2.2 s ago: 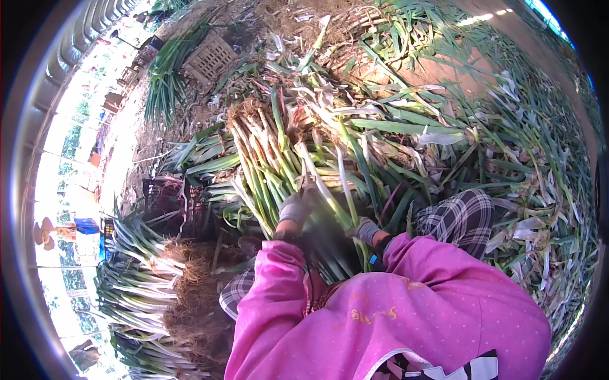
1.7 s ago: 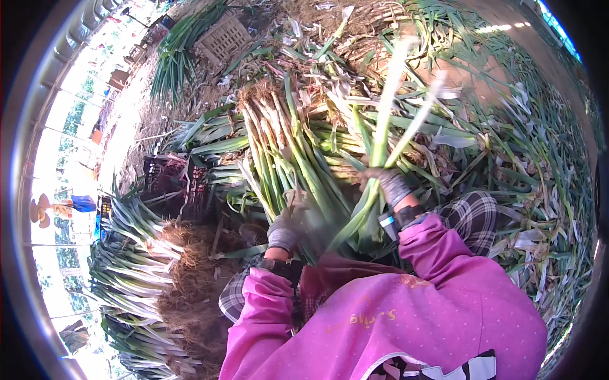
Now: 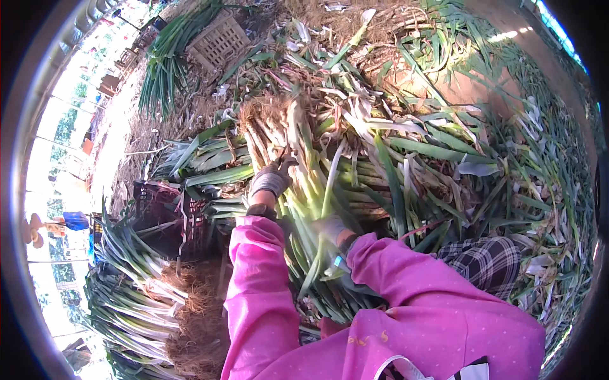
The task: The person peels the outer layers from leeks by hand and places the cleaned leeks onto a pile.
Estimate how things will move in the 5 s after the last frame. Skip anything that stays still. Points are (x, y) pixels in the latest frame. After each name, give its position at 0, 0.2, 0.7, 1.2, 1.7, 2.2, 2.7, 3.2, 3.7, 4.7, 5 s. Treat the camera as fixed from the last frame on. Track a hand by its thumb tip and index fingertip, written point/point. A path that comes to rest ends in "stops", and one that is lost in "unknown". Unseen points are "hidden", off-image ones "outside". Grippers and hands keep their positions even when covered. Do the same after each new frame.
bunch of leeks: (316, 204) (321, 201) (308, 212) (424, 205) (363, 213) (336, 196) (336, 202) (381, 236) (387, 234) (402, 252) (427, 255)
thin single leek: hidden hidden hidden hidden hidden hidden hidden hidden hidden (357, 195) (53, 312)
left hand: (289, 175)/(292, 160) (290, 164)/(294, 149) (285, 204)/(281, 191) (334, 290)/(319, 273) (327, 262)/(326, 242) (309, 218)/(297, 203) (309, 246)/(297, 229) (345, 221)/(331, 209) (336, 169)/(331, 158) (385, 223)/(388, 221) unknown
right hand: (313, 222)/(318, 216) (319, 220)/(323, 221) (314, 225)/(311, 225) (421, 221)/(406, 207) (356, 224)/(355, 224) (326, 209)/(329, 209) (331, 215)/(334, 216) (379, 251)/(375, 247) (381, 255)/(379, 251) (397, 274)/(394, 264) (414, 283)/(408, 269)

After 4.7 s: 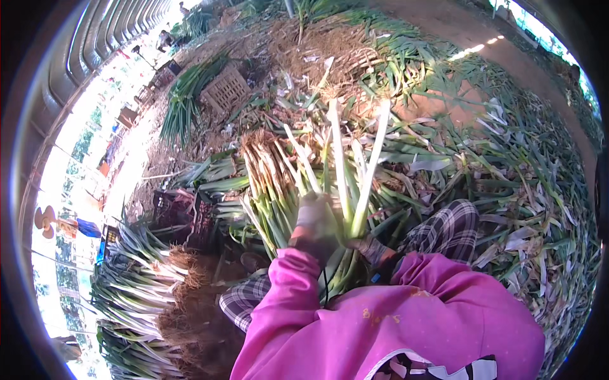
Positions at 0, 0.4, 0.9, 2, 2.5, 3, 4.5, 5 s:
bunch of leeks: (352, 218) (364, 210) (322, 191) (347, 206) (346, 179) (219, 129) (140, 349) hidden
thin single leek: (308, 173) (88, 208) hidden hidden hidden hidden hidden hidden
left hand: (331, 192)/(334, 192) (64, 243)/(65, 224) (341, 203)/(320, 178) (362, 220)/(361, 204) (355, 181)/(350, 159) (262, 102)/(248, 78) (146, 331)/(139, 333) (291, 241)/(277, 229)
right hand: (350, 236)/(349, 231) (358, 234)/(354, 225) (315, 250)/(317, 230) (408, 84)/(402, 56) (530, 107)/(542, 105) (344, 165)/(310, 135) (274, 233)/(263, 206) (349, 190)/(349, 190)

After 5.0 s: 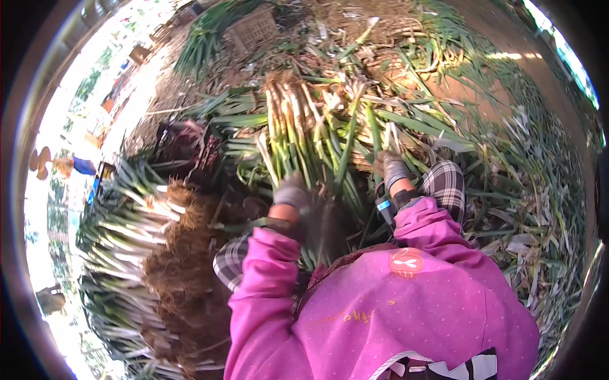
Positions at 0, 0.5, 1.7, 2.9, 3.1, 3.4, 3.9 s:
bunch of leeks: hidden (333, 150) (331, 189) (329, 159) (326, 157) (319, 156) (323, 176)
left hand: (304, 193)/(290, 178) (325, 216)/(316, 198) (318, 161)/(314, 148) (312, 182)/(299, 165) (311, 182)/(299, 169) (305, 157)/(292, 143) (307, 137)/(306, 127)
right hand: (371, 150)/(372, 151) (330, 167)/(327, 164) (332, 213)/(339, 205) (324, 168)/(327, 167) (322, 166)/(327, 164) (315, 167)/(322, 167) (321, 188)/(326, 189)

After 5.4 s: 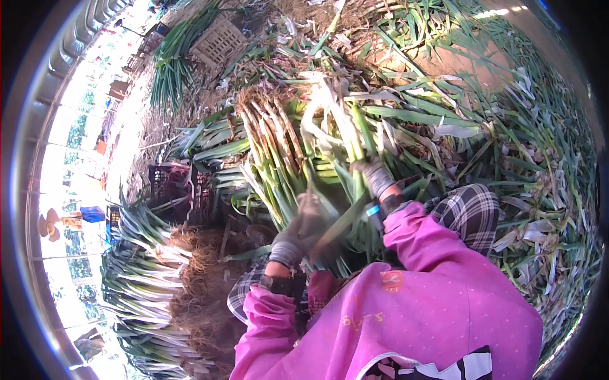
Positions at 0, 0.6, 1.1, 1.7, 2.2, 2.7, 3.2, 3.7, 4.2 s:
bunch of leeks: (356, 152) (349, 180) (343, 196) (344, 196) (352, 185) (352, 186) (355, 192) (354, 190) (360, 192)
left hand: (308, 230)/(304, 218) (328, 246)/(313, 229) (322, 240)/(311, 222) (317, 258)/(306, 236) (331, 249)/(318, 229) (334, 206)/(319, 191) (315, 143)/(309, 130) (328, 235)/(316, 222) (336, 226)/(323, 206)
right hand: (354, 164)/(354, 159) (341, 194)/(343, 192) (331, 212)/(334, 206) (333, 211)/(332, 211) (343, 203)/(342, 204) (342, 203)/(341, 204) (347, 210)/(343, 209) (347, 205)/(346, 207) (353, 205)/(353, 208)

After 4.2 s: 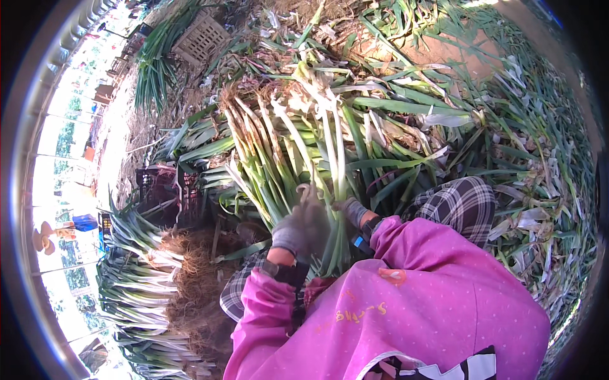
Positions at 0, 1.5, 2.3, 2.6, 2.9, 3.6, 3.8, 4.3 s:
bunch of leeks: (335, 188) (327, 195) (334, 172) (315, 179) (318, 181) (314, 186) (308, 185) (314, 183)
left hand: (313, 229)/(297, 209) (280, 139)/(278, 122) (289, 247)/(275, 226) (290, 237)/(276, 220) (292, 235)/(281, 216) (285, 236)/(289, 219) (280, 223)/(275, 206) (283, 208)/(271, 193)
right hand: (329, 203)/(329, 205) (324, 211)/(326, 212) (331, 188)/(327, 187) (307, 194)/(305, 195) (311, 196)/(313, 196) (309, 200)/(311, 199) (303, 199)/(304, 198) (313, 199)/(314, 200)

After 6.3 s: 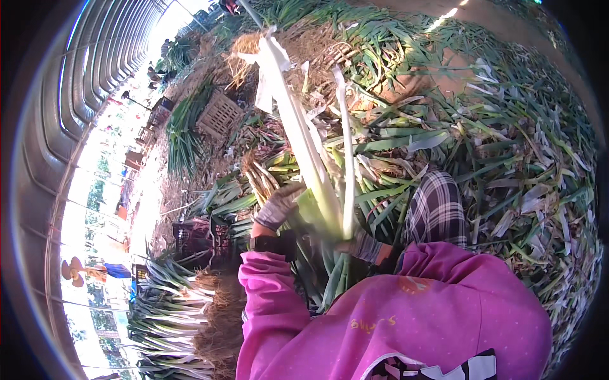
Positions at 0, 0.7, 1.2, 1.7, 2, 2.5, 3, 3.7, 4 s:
bunch of leeks: (328, 198) (320, 188) (318, 185) (317, 174) (307, 193) (324, 201) (341, 185) (297, 169) (261, 147)
left hand: (304, 194)/(305, 183) (237, 85)/(243, 92) (281, 128)/(277, 115) (337, 168)/(330, 163) (330, 192)/(323, 184) (342, 218)/(340, 200) (358, 199)/(354, 181) (316, 174)/(305, 162) (258, 93)/(243, 80)
right hand: (335, 242)/(328, 222) (339, 259)/(333, 244) (339, 252)/(332, 237) (341, 247)/(339, 213) (350, 180)/(365, 147) (362, 85)/(360, 78) (493, 2)/outside (329, 84)/(324, 77) (127, 64)/(147, 7)

